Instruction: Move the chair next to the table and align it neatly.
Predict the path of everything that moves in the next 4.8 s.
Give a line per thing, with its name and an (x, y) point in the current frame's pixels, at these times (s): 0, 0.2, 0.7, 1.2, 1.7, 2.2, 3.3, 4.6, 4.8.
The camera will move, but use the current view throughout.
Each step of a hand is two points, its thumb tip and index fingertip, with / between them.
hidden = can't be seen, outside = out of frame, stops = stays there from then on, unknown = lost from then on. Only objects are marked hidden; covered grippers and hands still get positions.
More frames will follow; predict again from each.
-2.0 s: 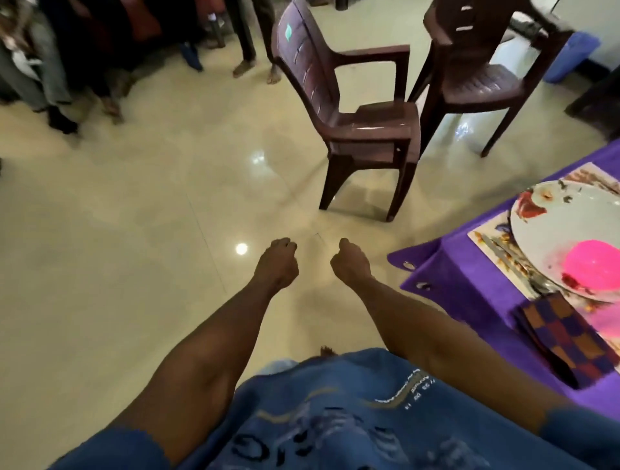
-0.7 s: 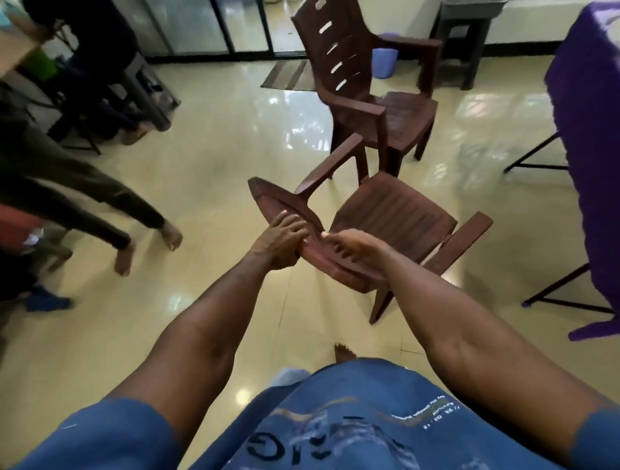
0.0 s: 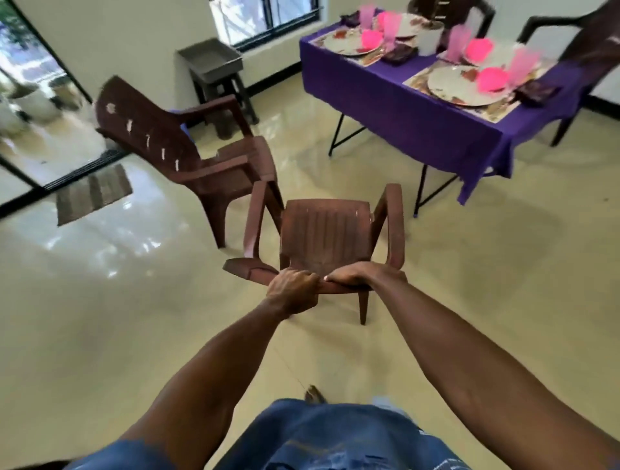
brown plastic armchair: (325, 247) (323, 255) (301, 275) (278, 250) (287, 213) (308, 191) (322, 192) (312, 191) (312, 191)
brown plastic armchair: (208, 165) (208, 165) (208, 165) (208, 165) (208, 165) (208, 165) (208, 165) (224, 165) (230, 167)
left hand: (312, 288)/(313, 285) (285, 295)/(291, 289) (242, 295)/(250, 286) (214, 253)/(223, 255) (215, 201)/(226, 201) (241, 174)/(251, 176) (255, 176)/(270, 172) (68, 109)/(79, 97) (77, 108)/(88, 88)
right hand: (318, 282)/(340, 286) (288, 283)/(323, 290) (301, 326)/(300, 312) (282, 301)/(280, 294) (269, 246)/(269, 243) (289, 218)/(291, 216) (298, 208)/(302, 204) (92, 110)/(100, 111) (83, 98)/(99, 105)

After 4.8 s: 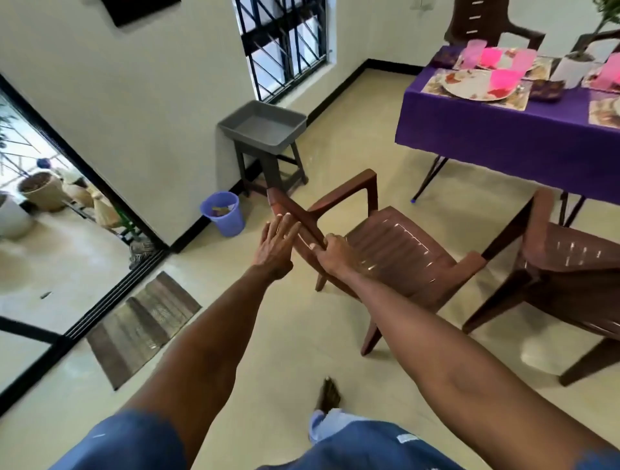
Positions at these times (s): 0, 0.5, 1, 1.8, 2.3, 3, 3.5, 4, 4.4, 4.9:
brown plastic armchair: (378, 254) (375, 256) (374, 257) (411, 221) (424, 209) (426, 209) (426, 208) (419, 204) (418, 194) (418, 194)
left hand: (282, 256)/(296, 220) (293, 237)/(303, 235) (299, 249)/(301, 249) (366, 207)/(375, 204) (394, 196)/(399, 188) (389, 195)/(397, 188) (393, 198)/(396, 190) (381, 171)/(383, 168) (313, 144)/(311, 144) (298, 153)/(298, 155)
right hand: (313, 242)/(323, 244) (314, 268)/(318, 265) (331, 274)/(336, 275) (442, 232)/(439, 232) (466, 209)/(463, 211) (460, 214)/(457, 212) (455, 217)/(455, 212) (417, 168)/(421, 184) (337, 143)/(336, 147) (316, 151)/(319, 154)

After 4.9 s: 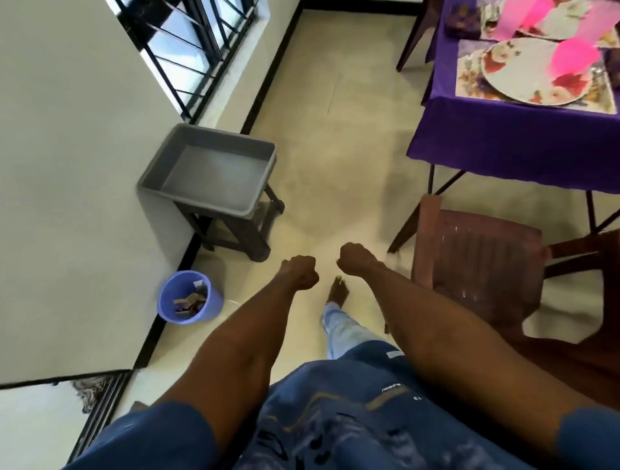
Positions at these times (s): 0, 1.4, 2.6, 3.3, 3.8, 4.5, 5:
brown plastic armchair: (424, 34) (424, 34) outside outside (483, 1) (497, 9) (499, 8)
left hand: (311, 273)/(309, 268) outside/(325, 4) outside outside outside outside outside
right hand: (341, 261)/(344, 259) outside/(354, 1) outside outside outside outside outside

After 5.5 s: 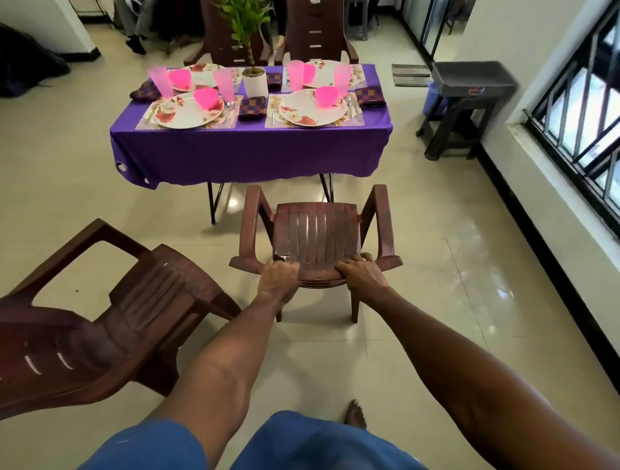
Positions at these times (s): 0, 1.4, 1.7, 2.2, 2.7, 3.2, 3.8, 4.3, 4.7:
brown plastic armchair: (316, 245) (316, 240) (316, 235) (316, 234) (305, 236) stops
brown plastic armchair: (131, 320) (131, 320) (131, 320) (131, 320) (131, 320) (131, 320) (133, 322) (155, 292) (180, 260)
left hand: (289, 270)/(294, 272) (287, 295)/(275, 246) (288, 286)/(277, 238) (282, 280)/(281, 237) (215, 323)/(210, 299) outside outside outside (12, 336)/(6, 322)
right hand: (343, 276)/(336, 271) (329, 282)/(350, 247) (330, 276)/(349, 239) (329, 267)/(342, 245) (249, 295)/(246, 287) (44, 362)/(46, 344) outside (59, 361)/(61, 346) (128, 300)/(134, 297)

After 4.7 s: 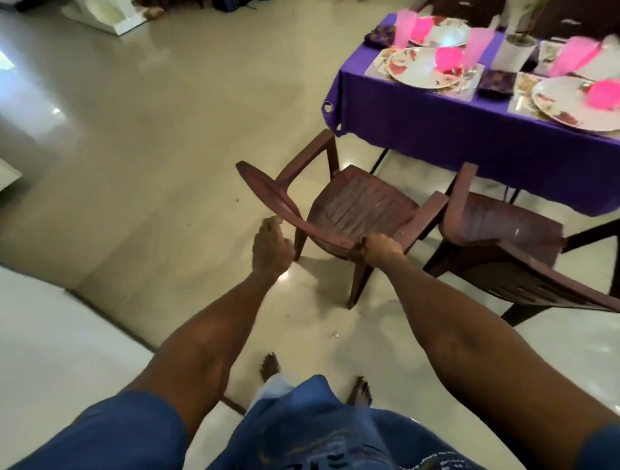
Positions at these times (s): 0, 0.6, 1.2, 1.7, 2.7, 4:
brown plastic armchair: (347, 215) (351, 216) (352, 213) (356, 210) (362, 199) (361, 195)
left hand: (283, 241)/(279, 226) (263, 203)/(273, 202) (284, 205)/(292, 208) (279, 210)/(287, 200) (293, 187)/(304, 178) (305, 190)/(313, 173)
right hand: (367, 250)/(366, 248) (310, 228)/(312, 228) (344, 234)/(345, 232) (355, 239)/(371, 218) (368, 220)/(379, 204) (357, 204)/(387, 195)

